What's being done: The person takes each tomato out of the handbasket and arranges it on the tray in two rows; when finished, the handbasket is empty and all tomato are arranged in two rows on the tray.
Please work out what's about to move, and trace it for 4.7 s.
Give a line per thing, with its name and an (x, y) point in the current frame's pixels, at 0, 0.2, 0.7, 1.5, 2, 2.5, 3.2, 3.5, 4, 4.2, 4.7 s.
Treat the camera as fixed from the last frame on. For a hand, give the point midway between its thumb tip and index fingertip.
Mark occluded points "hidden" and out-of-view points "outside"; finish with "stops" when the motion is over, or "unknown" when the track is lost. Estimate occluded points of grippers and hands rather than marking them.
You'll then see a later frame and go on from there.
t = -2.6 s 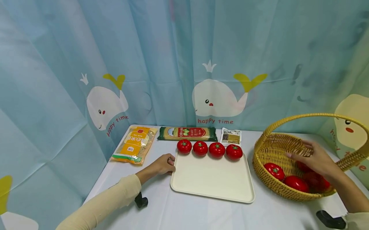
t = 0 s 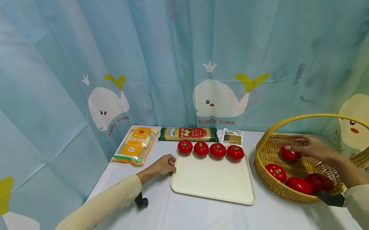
right hand: (297, 142) (297, 141) (294, 142) (293, 150) (294, 151) (295, 149) (297, 145) (298, 144) (298, 145) (297, 148) (294, 153)

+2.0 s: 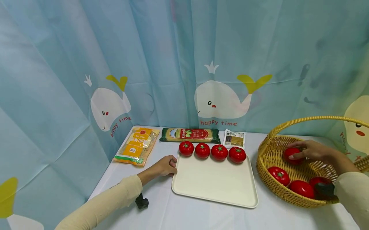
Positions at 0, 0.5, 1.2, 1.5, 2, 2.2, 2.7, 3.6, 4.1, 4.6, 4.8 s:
red tomato: (295, 156) (296, 154) (296, 151) (297, 151) (296, 153) (295, 155) (292, 160) (264, 166) (248, 167) (238, 168) (235, 169)
right hand: (297, 153) (298, 151) (300, 147) (302, 146) (301, 148) (301, 150) (298, 155) (267, 163) (252, 164) (240, 167) (237, 166)

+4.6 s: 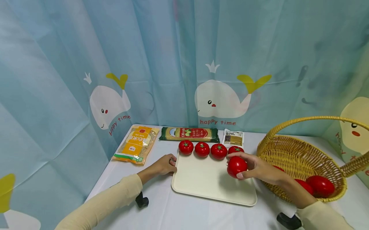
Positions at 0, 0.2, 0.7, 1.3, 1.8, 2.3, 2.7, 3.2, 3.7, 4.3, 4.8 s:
red tomato: (238, 167) (235, 167) (228, 168) (220, 166) (213, 166) (204, 164) (199, 164) (192, 164) (188, 165) stops
right hand: (240, 165) (237, 165) (230, 164) (224, 163) (216, 163) (208, 163) (203, 163) (197, 162) (193, 163) stops

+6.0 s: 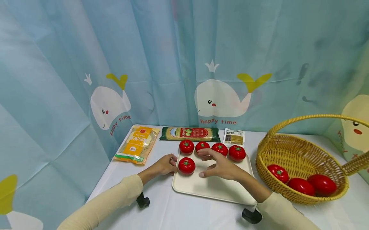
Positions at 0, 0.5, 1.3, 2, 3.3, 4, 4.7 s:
red tomato: (277, 173) (277, 173) (277, 173) (277, 173) (291, 162) (302, 168) (297, 164)
right hand: (206, 163) (232, 165) (276, 162) (279, 165) (291, 147) (301, 147) (300, 153)

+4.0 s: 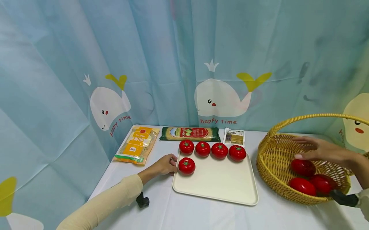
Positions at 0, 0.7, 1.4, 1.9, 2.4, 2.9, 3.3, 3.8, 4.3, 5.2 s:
red tomato: (303, 167) (298, 164) (289, 160) (289, 159) (289, 159) (289, 159) (288, 154) (289, 153) (291, 157) (265, 167)
right hand: (302, 147) (301, 153) (292, 148) (292, 154) (292, 157) (293, 155) (293, 152) (295, 150) (297, 153) (268, 166)

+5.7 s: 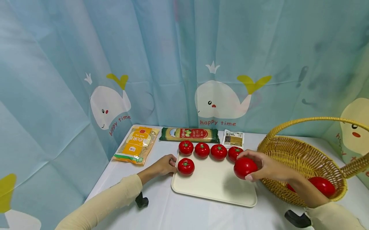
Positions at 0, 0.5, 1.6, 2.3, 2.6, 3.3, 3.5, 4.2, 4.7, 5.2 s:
red tomato: (246, 168) (237, 168) (225, 169) (217, 167) (214, 167) (210, 166) (208, 167) (205, 167) stops
right hand: (249, 168) (239, 170) (227, 168) (221, 166) (218, 165) (214, 166) (212, 165) (208, 166) stops

